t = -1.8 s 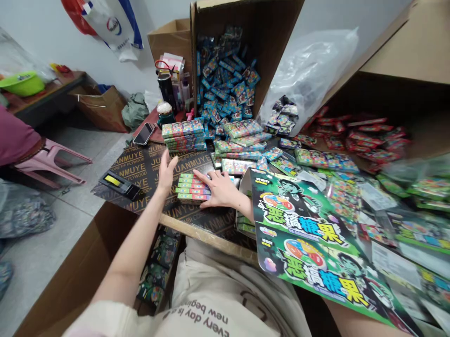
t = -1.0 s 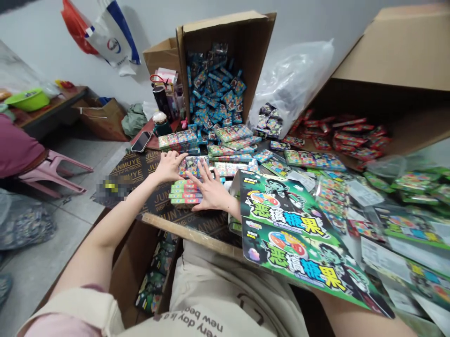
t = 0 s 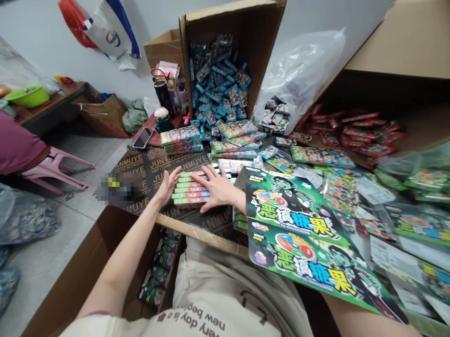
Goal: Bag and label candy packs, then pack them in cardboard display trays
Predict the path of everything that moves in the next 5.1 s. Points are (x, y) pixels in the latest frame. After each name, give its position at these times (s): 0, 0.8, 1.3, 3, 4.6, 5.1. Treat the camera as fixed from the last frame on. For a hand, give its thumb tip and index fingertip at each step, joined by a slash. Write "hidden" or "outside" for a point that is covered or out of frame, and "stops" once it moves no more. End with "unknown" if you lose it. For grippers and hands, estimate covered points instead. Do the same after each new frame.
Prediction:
green vampire-print display box: (295, 220) (295, 220) (292, 202) (276, 206) (281, 208) (270, 200)
stack of multicolored candy packs: (195, 190) (194, 204) (298, 176) (301, 175) (275, 198) (268, 190)
right hand: (201, 212)/(194, 173) (202, 218)/(192, 177) (299, 202)/(305, 150) (298, 200)/(312, 151) (288, 204)/(285, 184) (307, 190)/(307, 178)

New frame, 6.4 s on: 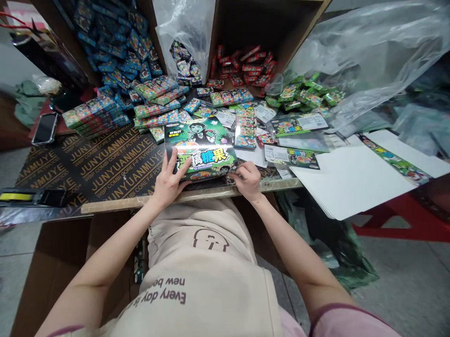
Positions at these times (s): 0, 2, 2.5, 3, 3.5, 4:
green vampire-print display box: (200, 152) (192, 153) (192, 153) (192, 153) (188, 178) (189, 167)
piece of clear tape: hidden hidden (62, 193) (238, 156) (248, 177) (203, 203)
left hand: (187, 179)/(192, 159) (54, 198)/(46, 202) (56, 198)/(48, 202) (139, 172)/(139, 160) (165, 202)/(139, 179) (187, 203)/(190, 182)

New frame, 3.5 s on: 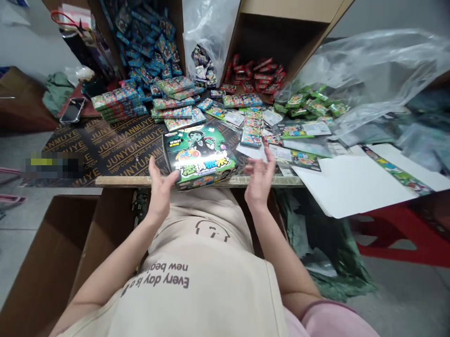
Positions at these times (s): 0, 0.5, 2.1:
green vampire-print display box: (200, 156) (199, 152) (85, 215)
piece of clear tape: (255, 161) (210, 183) hidden
left hand: (178, 171)/(159, 147) (194, 183)/(199, 162) (65, 245)/(68, 234)
right hand: (262, 161)/(265, 146) (206, 186)/(207, 189) (119, 199)/(111, 165)

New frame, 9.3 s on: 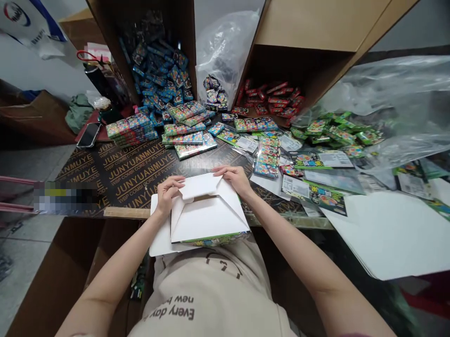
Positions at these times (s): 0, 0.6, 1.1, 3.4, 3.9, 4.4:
green vampire-print display box: (204, 212) (208, 210) (217, 210) (236, 164) (234, 160) (234, 160)
stack of multicolored candy packs: (131, 130) (131, 130) (131, 130) (131, 130) (137, 133) (132, 153)
left hand: (180, 185)/(183, 184) (178, 183)/(171, 172) (195, 207)/(189, 190) (203, 188)/(201, 187) (117, 123)/(120, 134) (116, 155)/(119, 161)
right hand: (221, 172)/(214, 174) (211, 181)/(206, 166) (201, 194)/(207, 169) (226, 188)/(220, 177) unknown

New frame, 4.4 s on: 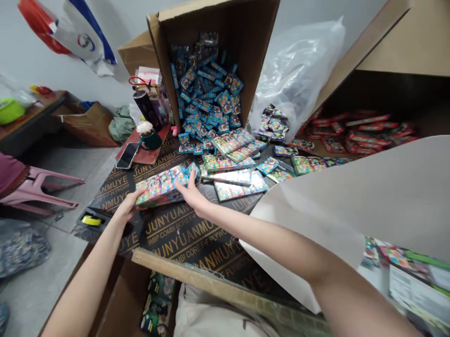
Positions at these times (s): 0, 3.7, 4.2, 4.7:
green vampire-print display box: (306, 234) (309, 258) (305, 285) (308, 286)
stack of multicolored candy packs: (165, 185) (280, 258) hidden hidden
left hand: (149, 186)/(150, 191) (248, 225)/(249, 221) (242, 253)/(245, 257) (232, 185)/(226, 164)
right hand: (175, 188)/(192, 171) (285, 306)/(314, 230) unknown

